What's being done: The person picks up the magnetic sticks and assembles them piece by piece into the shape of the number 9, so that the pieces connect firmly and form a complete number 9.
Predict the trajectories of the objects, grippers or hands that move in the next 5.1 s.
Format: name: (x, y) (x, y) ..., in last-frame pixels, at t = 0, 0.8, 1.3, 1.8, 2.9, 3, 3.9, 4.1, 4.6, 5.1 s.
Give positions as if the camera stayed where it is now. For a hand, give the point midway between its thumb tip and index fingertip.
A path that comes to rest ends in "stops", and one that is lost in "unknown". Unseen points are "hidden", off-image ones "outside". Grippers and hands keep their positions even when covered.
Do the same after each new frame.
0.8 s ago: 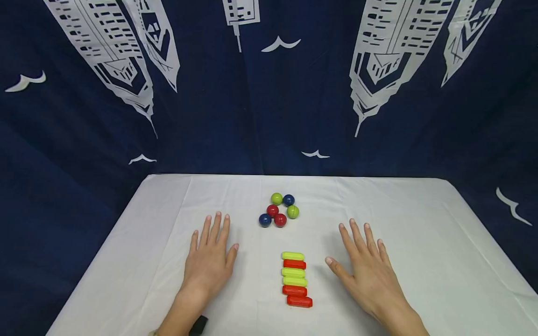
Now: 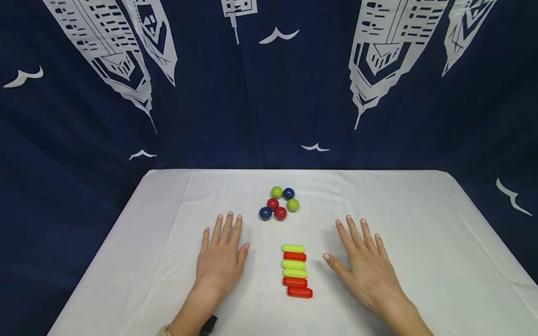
yellow-green magnetic stick: (293, 248) (293, 248) (293, 247) (289, 235) (286, 226) (286, 226) (287, 223) stops
green magnetic ball: (293, 205) (293, 205) (293, 205) (293, 205) (294, 205) (298, 210) (303, 221) stops
left hand: (250, 232) (280, 234) (291, 245) (290, 235) (287, 226) (286, 226) (274, 213) (277, 217) (282, 223) (302, 252)

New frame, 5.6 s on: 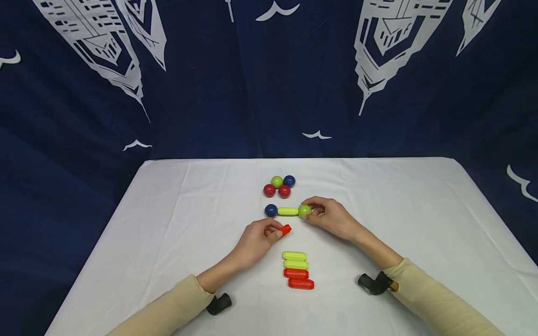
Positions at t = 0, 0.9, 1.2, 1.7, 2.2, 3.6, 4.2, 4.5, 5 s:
red magnetic stick: (283, 231) (271, 226) (271, 226) (271, 226) (271, 226) (271, 226) (271, 226) (271, 220) (271, 220)
red magnetic ball: (269, 190) (269, 190) (269, 190) (267, 189) (261, 193) (264, 243) (264, 238) (263, 238) (267, 238)
left hand: (288, 232) (273, 222) (269, 208) (274, 188) (269, 194) (275, 242) (274, 239) (275, 237) (277, 235)
right hand: (309, 212) (311, 211) (311, 210) (311, 211) (311, 211) (286, 223) (275, 231) (286, 238) (298, 248)

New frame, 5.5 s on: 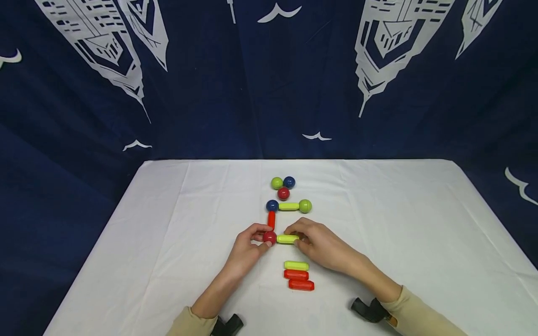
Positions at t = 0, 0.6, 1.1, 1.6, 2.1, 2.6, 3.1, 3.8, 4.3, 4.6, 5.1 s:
yellow-green magnetic stick: (297, 266) (296, 264) (306, 243) (308, 221) stops
blue magnetic ball: (289, 182) (289, 182) (289, 182) (289, 182) (289, 182) (289, 182) (296, 181) (315, 216) (307, 240) stops
right hand: (297, 239) (301, 266) (311, 245) (314, 220) (319, 198) (299, 182) (302, 181) (319, 218) (313, 243) (315, 228) (312, 220)

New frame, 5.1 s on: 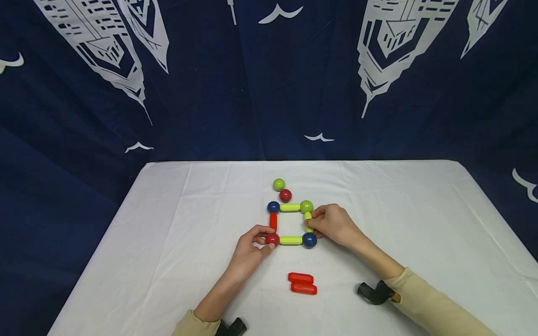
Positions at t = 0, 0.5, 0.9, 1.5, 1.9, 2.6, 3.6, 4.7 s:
red magnetic stick: (301, 278) (301, 278) (301, 278) (303, 275) (316, 262) (313, 254) stops
red magnetic ball: (286, 195) (286, 195) (286, 195) (286, 195) (286, 195) (286, 195) (285, 195) (319, 234)
right hand: (314, 222) (316, 221) (317, 246) (306, 273) (320, 262) (326, 246) (293, 194) (321, 235)

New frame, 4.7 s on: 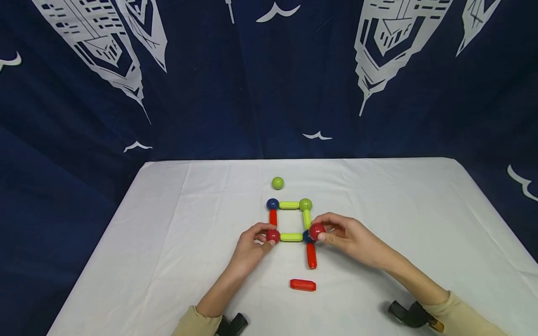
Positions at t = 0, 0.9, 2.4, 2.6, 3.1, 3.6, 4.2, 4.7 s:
red magnetic stick: (303, 285) (303, 285) (292, 270) stops
red magnetic ball: (317, 231) (313, 267) stops
green magnetic ball: (278, 183) (278, 183) (278, 183) (278, 183) (278, 183) (278, 183) (278, 183) (265, 179)
left hand: (281, 235) (281, 228) (295, 274) (296, 271) (283, 246) (268, 193) (284, 180) (273, 178)
right hand: (319, 232) (316, 269) stops

